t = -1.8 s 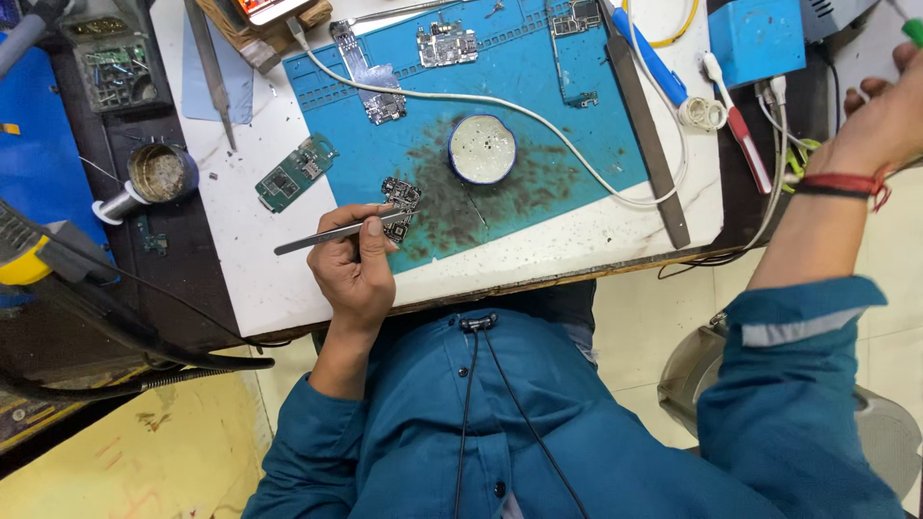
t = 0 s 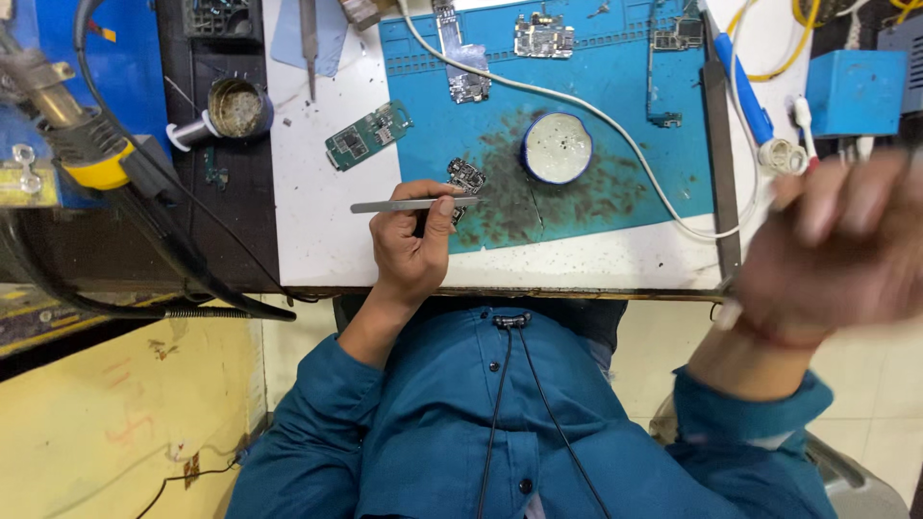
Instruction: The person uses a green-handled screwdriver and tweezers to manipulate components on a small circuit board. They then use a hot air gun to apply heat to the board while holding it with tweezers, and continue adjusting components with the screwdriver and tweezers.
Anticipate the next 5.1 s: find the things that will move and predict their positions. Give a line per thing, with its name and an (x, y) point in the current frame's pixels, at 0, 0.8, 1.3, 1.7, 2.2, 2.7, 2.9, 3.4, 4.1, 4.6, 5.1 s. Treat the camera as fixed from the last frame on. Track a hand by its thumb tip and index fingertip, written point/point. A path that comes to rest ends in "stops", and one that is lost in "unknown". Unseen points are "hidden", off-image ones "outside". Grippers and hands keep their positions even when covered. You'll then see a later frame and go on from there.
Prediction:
metal tweezers: (412, 203) (417, 201) (459, 274) (552, 267) (545, 281) (496, 306) (505, 302) (429, 357) (514, 219) (544, 210) (554, 208)
black and yellow hot air gun: (101, 166) (101, 166) (101, 166) (101, 166) (63, 145) (502, 226) (515, 241) (400, 291) (379, 146) (408, 94) (420, 106)
round blue tin of white paste: (557, 147) (557, 147) (557, 147) (557, 147) (557, 147) (557, 147) (557, 147) (557, 147) (557, 147) (576, 136) (585, 133)
left hand: (452, 187)/(455, 181) (454, 193)/(455, 186) (493, 277)/(480, 241) (310, 286)/(257, 272) (148, 257)/(113, 247) (407, 319)/(379, 294) (436, 366)/(428, 360) (356, 378)/(338, 298) (291, 58)/(283, 83) outside outside/(391, 30)
right hand: outside (606, 419)/(599, 371) (475, 274)/(482, 232) (519, 251)/(534, 240) (518, 270)/(517, 256) (481, 294)/(488, 304) (481, 285)/(481, 285) (436, 361)/(427, 364) (474, 234)/(497, 192) (524, 213)/(549, 163) (532, 196)/(548, 179)

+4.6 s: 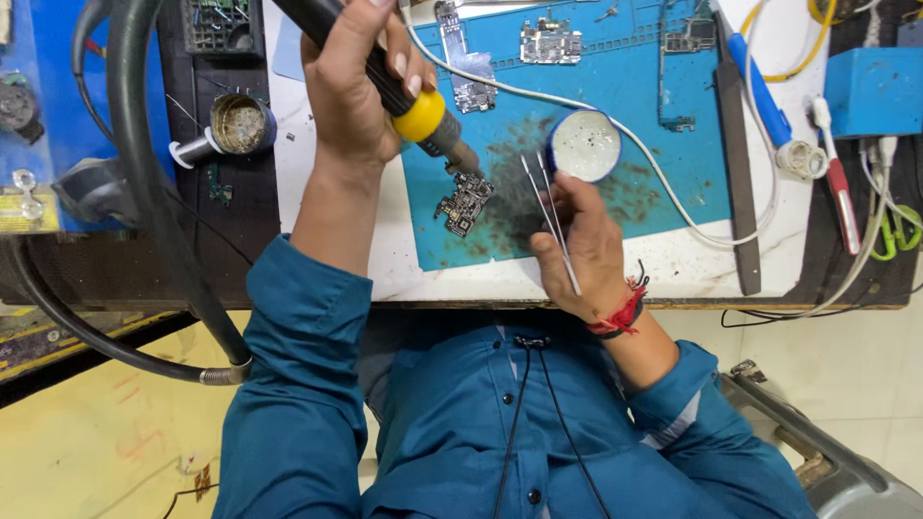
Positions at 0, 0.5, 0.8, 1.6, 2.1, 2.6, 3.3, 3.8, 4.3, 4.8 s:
black and yellow hot air gun: (418, 117) (429, 127) (430, 124) (431, 121) (432, 123) (437, 125) (443, 135) stops
left hand: outside/(382, 31) (406, 16)/(402, 60) (406, 4)/(403, 54) outside/(407, 52) outside/(416, 32) outside/(428, 30) (418, 26)/(426, 68) (431, 44)/(438, 88) stops
right hand: (534, 228)/(559, 178) (541, 210)/(557, 193) (543, 210)/(560, 197) (549, 232)/(555, 211) (542, 225)/(547, 207) stops

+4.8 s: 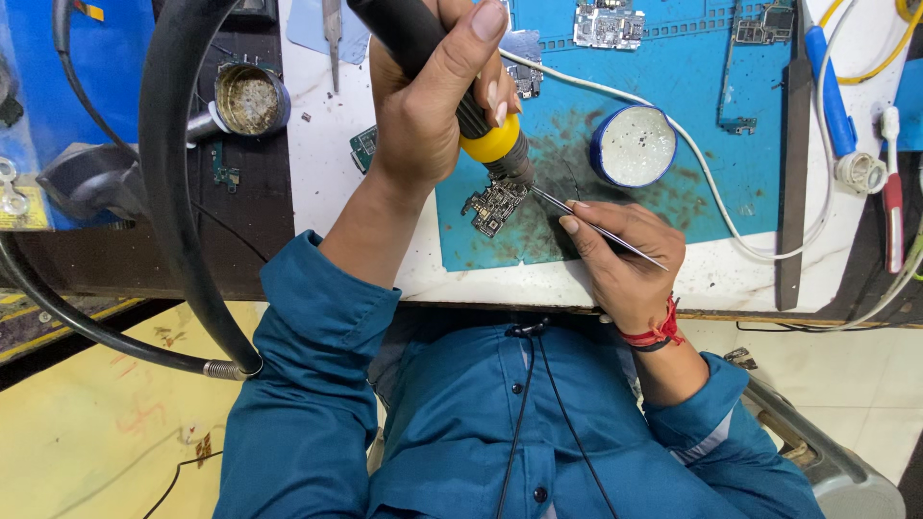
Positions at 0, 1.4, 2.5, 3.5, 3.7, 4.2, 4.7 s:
metal tweezers: (598, 228) (603, 253) (597, 238) stops
right hand: (568, 223)/(577, 205) (579, 246)/(594, 229) (577, 234)/(585, 219) stops

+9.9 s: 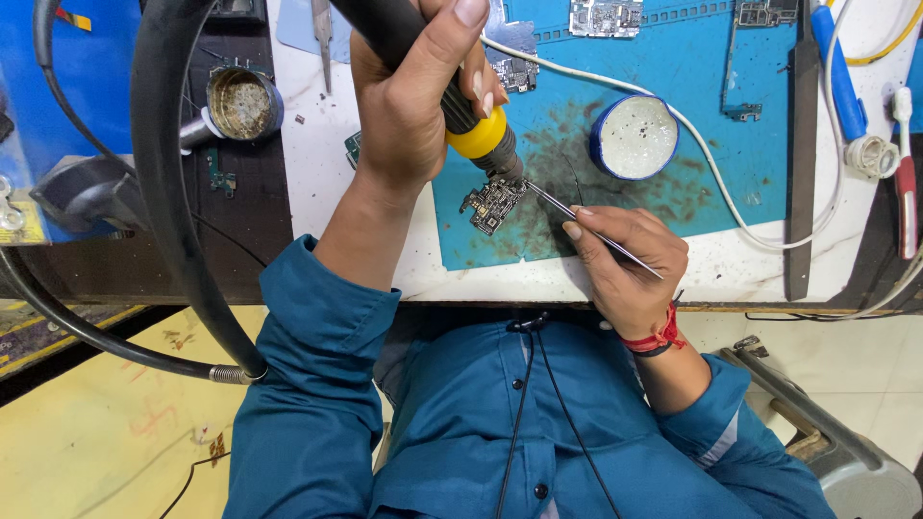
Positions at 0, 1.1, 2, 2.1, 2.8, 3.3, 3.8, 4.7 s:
metal tweezers: (596, 229) (597, 229) (609, 222) (610, 219) (611, 220) (621, 227) (618, 230) (604, 236)
black and yellow hot air gun: (477, 133) (478, 133) (460, 124) (459, 125) (456, 130) (336, 319) (27, 231) (70, 170)
left hand: (465, 18)/(471, 75) (465, 19)/(472, 76) outside/(442, 56) outside/(438, 49) (398, 15)/(426, 53) (134, 427)/(241, 346) outside (81, 289)/(147, 233)
right hand: (571, 228)/(581, 213) (573, 228)/(583, 213) (587, 219)/(598, 201) (588, 218)/(599, 200) (589, 217)/(603, 201) (602, 223)/(615, 206) (599, 227)/(611, 212) (586, 235)/(598, 218)

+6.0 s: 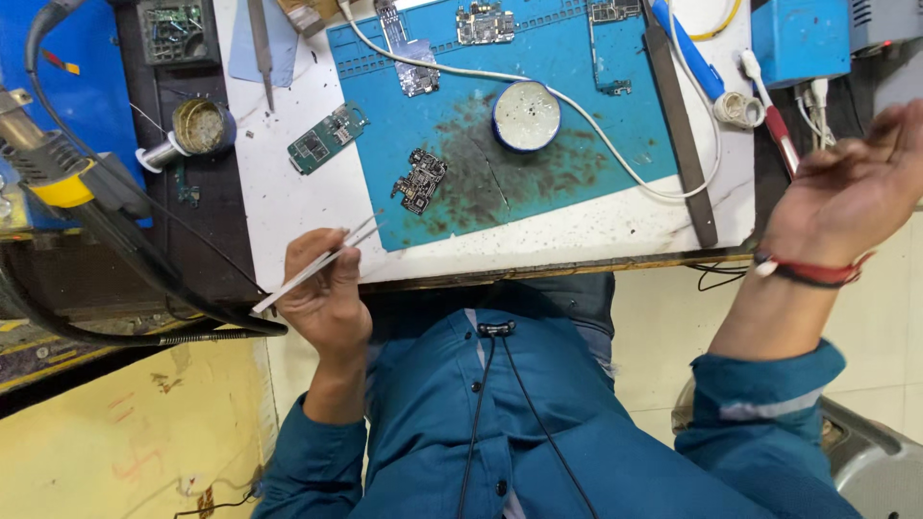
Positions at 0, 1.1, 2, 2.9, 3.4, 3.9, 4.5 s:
metal tweezers: (317, 265) (362, 176) (368, 182) stops
small dark circuit board: (420, 180) (422, 159) stops
left hand: (355, 245)/(341, 233) (396, 175)/(387, 162) (402, 171)/(399, 165) stops
right hand: outside/(902, 117) (824, 140)/(820, 123) (516, 209)/(524, 199) (511, 208)/(517, 197) stops

